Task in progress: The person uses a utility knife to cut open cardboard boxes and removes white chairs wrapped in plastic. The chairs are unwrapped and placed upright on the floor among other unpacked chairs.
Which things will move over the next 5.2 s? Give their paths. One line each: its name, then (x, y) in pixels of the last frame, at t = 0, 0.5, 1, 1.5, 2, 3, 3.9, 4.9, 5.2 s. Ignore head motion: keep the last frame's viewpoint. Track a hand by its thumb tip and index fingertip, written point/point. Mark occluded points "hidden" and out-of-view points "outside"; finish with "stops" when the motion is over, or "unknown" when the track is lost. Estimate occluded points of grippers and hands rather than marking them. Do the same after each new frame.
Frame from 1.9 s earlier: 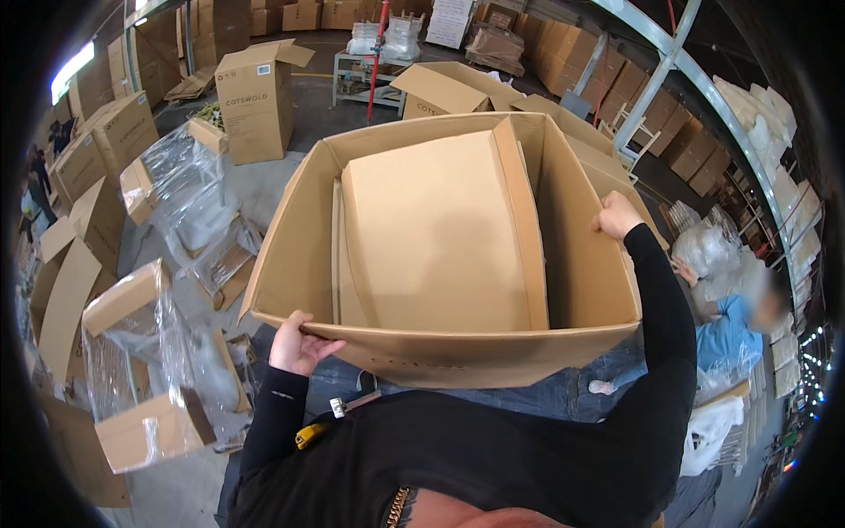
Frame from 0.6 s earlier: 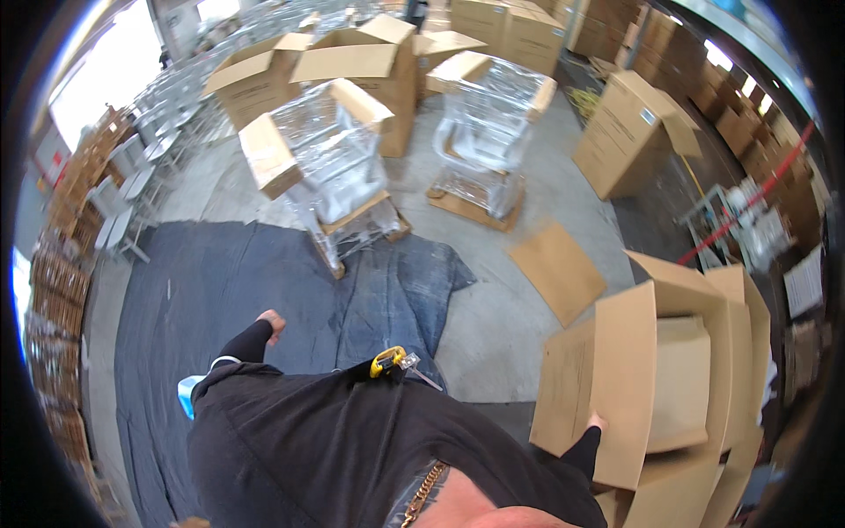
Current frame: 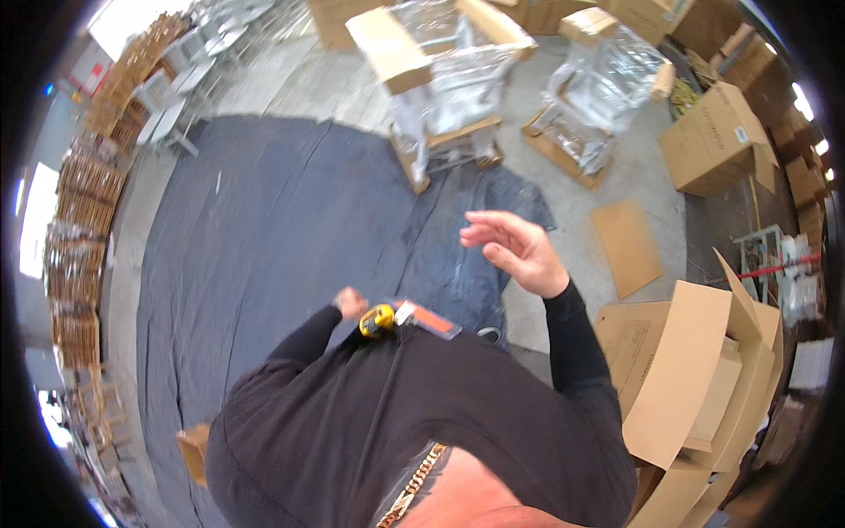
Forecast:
yellow utility knife: (376, 319) (323, 336) (393, 197) (499, 160) (530, 153) (500, 170) (469, 139) (483, 156) (471, 162)
large band of clear stretch wrap: (456, 53) (456, 53) (456, 53) (456, 53) (456, 53) (475, 80) (472, 86) (475, 92) (471, 99)
left hand: (371, 303)/(364, 308) (306, 327)/(303, 332) (362, 262)/(356, 263) (416, 144)/(413, 149) (466, 61)/(460, 49) (469, 94)/(458, 87) (465, 91)/(461, 90) (469, 107)/(462, 106) (461, 118)/(456, 116)
right hand: (490, 252)/(478, 219) (265, 328)/(228, 311) (405, 115)/(387, 95) (532, 129)/(517, 121) (543, 104)/(539, 105) (523, 121)/(522, 120) (487, 112)/(491, 107) (491, 117)/(495, 112) (482, 130)/(486, 126)

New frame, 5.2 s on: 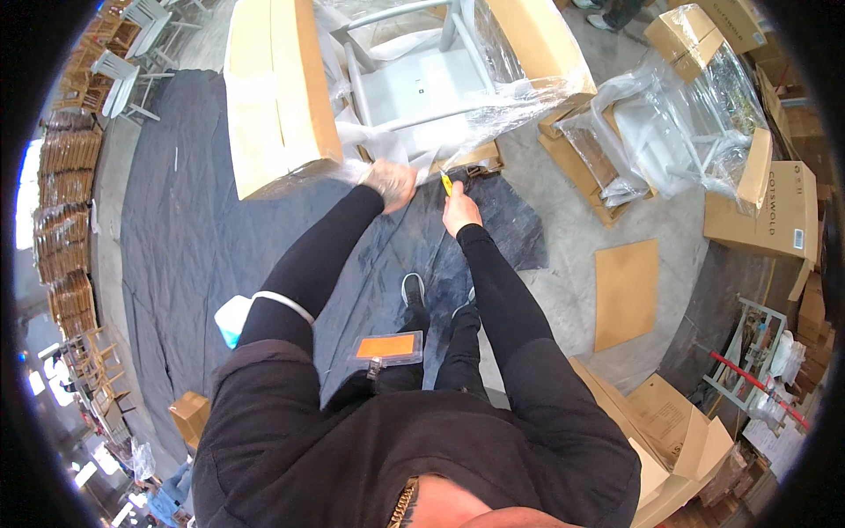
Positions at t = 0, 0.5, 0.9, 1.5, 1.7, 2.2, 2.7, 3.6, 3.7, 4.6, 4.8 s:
yellow utility knife: (448, 183) (502, 301) (474, 224) (468, 207) (456, 191) (463, 188) (439, 169) (442, 187) (441, 185) (499, 204) (485, 207)
large band of clear stretch wrap: (429, 156) (302, 208) (341, 193) stops
small band of clear stretch wrap: (437, 177) (437, 177) (437, 177) (436, 166) (435, 170) (441, 168) (436, 170) (450, 176) (454, 176) (483, 172) (483, 172)
left hand: (411, 186)/(403, 179) (336, 270)/(329, 264) (430, 227)/(429, 216) (432, 166)/(423, 150) (432, 178)/(429, 163) (429, 182)/(428, 170) (427, 180)/(425, 171) (428, 196)/(424, 185) (429, 198)/(426, 188) (402, 233)/(398, 230) (414, 258)/(413, 244)
right hand: (449, 195)/(457, 186) (497, 305)/(505, 299) (475, 231)/(481, 226) (467, 217)/(472, 212) (459, 208)/(464, 201) (460, 203)/(466, 196) (443, 186)/(448, 182) (443, 201)/(448, 197) (443, 199)/(448, 195) (501, 211)/(496, 206) (489, 220)/(487, 216)

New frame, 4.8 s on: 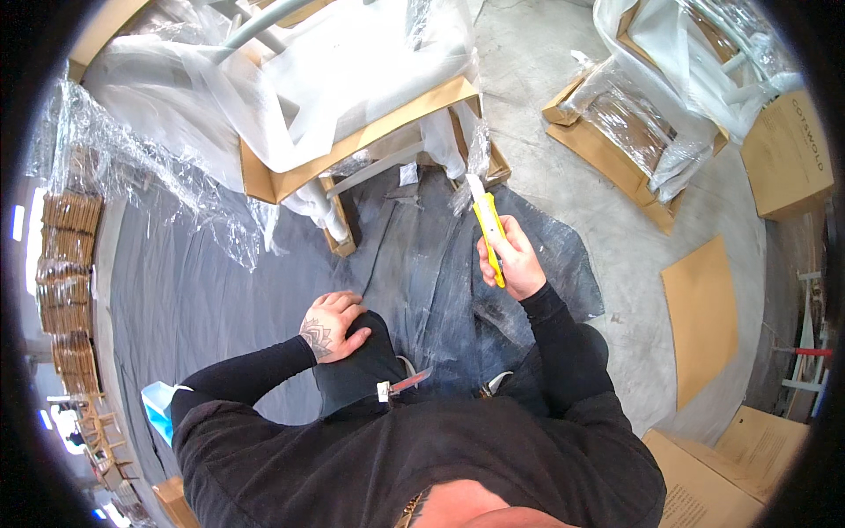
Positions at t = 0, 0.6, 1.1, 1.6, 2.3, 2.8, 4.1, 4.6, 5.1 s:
yellow utility knife: (488, 228) (480, 294) hidden hidden hidden hidden hidden hidden hidden
large band of clear stretch wrap: (165, 185) (165, 185) (165, 185) (165, 185) (143, 158) (88, 191) hidden hidden hidden
left hand: (365, 329)/(362, 303) (339, 381)/(342, 358) (349, 509)/(351, 480) (190, 506)/(190, 447) unknown
right hand: (490, 232)/(487, 228) (477, 309)/(472, 284) unknown

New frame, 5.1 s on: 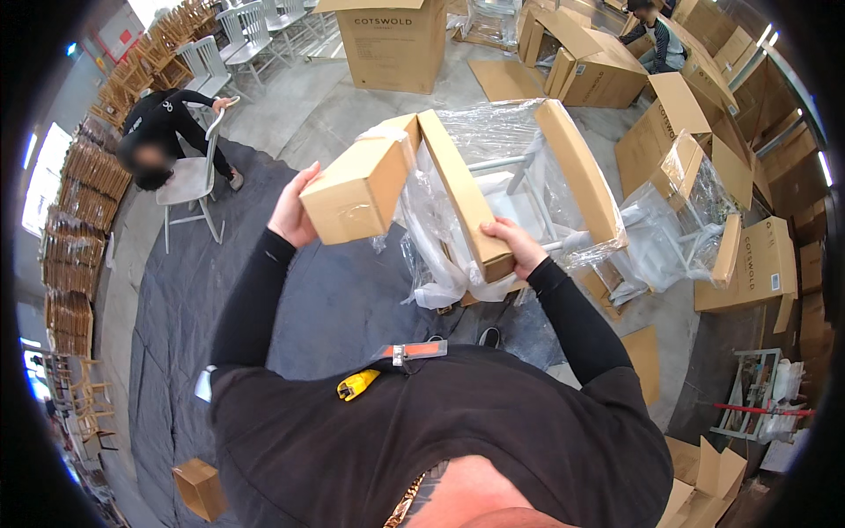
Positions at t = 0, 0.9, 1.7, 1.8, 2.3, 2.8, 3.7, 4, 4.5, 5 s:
long narrow closed cardboard box: (363, 178) (416, 194) (408, 184) (413, 183) (411, 183) (414, 188) (415, 198) (400, 205) (374, 211) (181, 204)
long cardboard channel protector: (463, 191) (452, 201) (449, 195) (454, 190) (454, 183) (455, 187) (451, 191) (436, 195) (461, 172) (489, 88)
long cardboard channel protector: (578, 172) (578, 172) (578, 172) (578, 172) (578, 172) (535, 230) (479, 197) (469, 191) (506, 162) (543, 91)
large band of clear stretch wrap: (486, 132) (583, 254) (614, 201) (604, 176) (531, 15) (504, 119) (504, 119) (466, 137) (403, 172) (275, 189)
left hand: (309, 167)/(338, 170) (418, 260)/(383, 245) (439, 265)/(382, 244) (448, 266)/(386, 240) (455, 270)/(391, 243) (463, 268)/(398, 246) (419, 246)/(411, 237) (381, 234)/(398, 232) (334, 244)/(360, 233) (194, 262)/(212, 217)
right hand: (482, 223)/(478, 221) (592, 258)/(597, 268) (648, 196)/(642, 201) (642, 155)/(635, 155) (438, 16)/outside (553, 251)/(536, 207) (506, 183)/(476, 187) (484, 160)/(459, 172) (509, 142)/(487, 146) (517, 58)/(492, 60)

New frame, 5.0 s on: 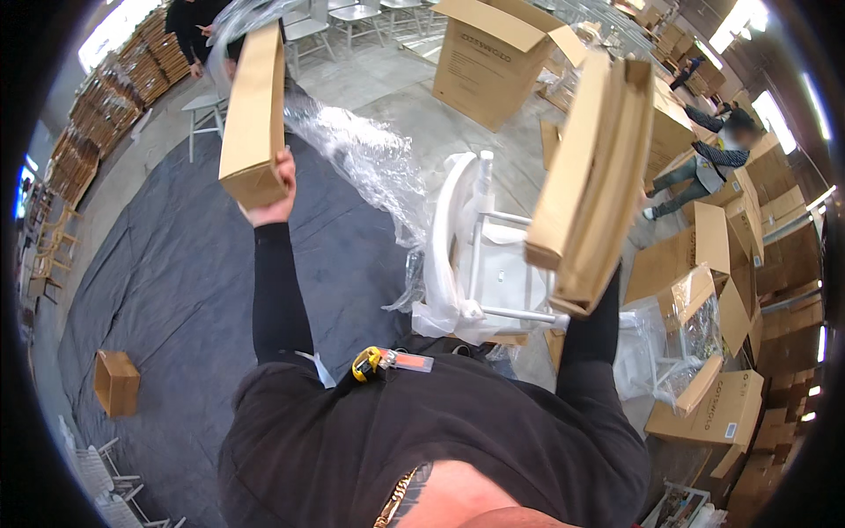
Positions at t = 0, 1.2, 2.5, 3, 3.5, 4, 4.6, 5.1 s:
long narrow closed cardboard box: (253, 116) (601, 386) hidden hidden hidden hidden hidden hidden
long cardboard channel protector: (568, 161) (590, 504) hidden hidden hidden hidden hidden hidden
long cardboard channel protector: (610, 185) (565, 478) hidden hidden hidden hidden hidden hidden
large band of clear stretch wrap: (350, 152) hidden hidden hidden (308, 343) stops
left hand: (236, 175)/(274, 145) (494, 382)/(538, 347) outside unknown
right hand: (605, 148)/(582, 139) (547, 526)/(567, 502) unknown

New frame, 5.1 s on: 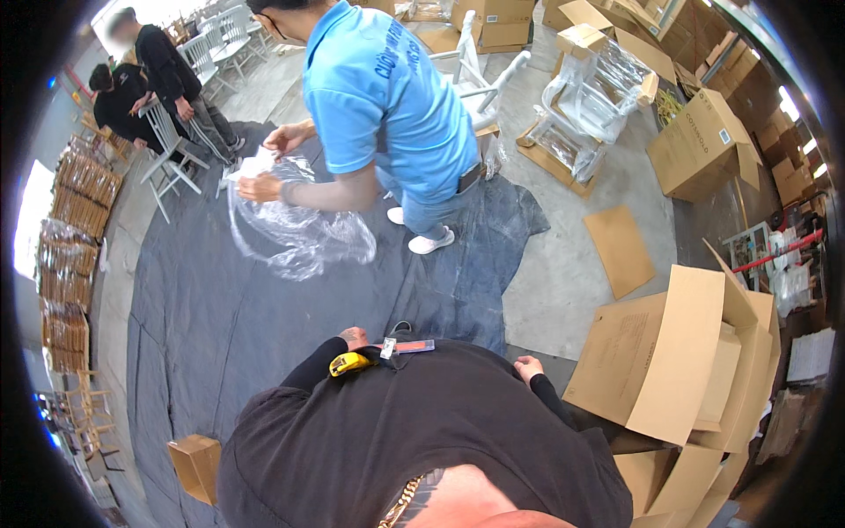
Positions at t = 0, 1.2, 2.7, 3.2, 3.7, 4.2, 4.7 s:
white foam leg sleeve: (506, 77) (506, 77) (517, 64) (532, 52) (546, 29) (534, 74) (526, 84)
left hand: (368, 342)/(364, 342) (444, 218)/(435, 227) (503, 103)/(498, 112) (493, 98)/(493, 112) (501, 83)/(505, 88) (520, 92)/(523, 94) (533, 104)/(535, 113)
right hand: (513, 363)/(517, 356) (552, 281)/(554, 284) (526, 65)/(523, 68) (542, 62)/(538, 60) outside (482, 43)/(477, 43) (487, 61)/(486, 62)

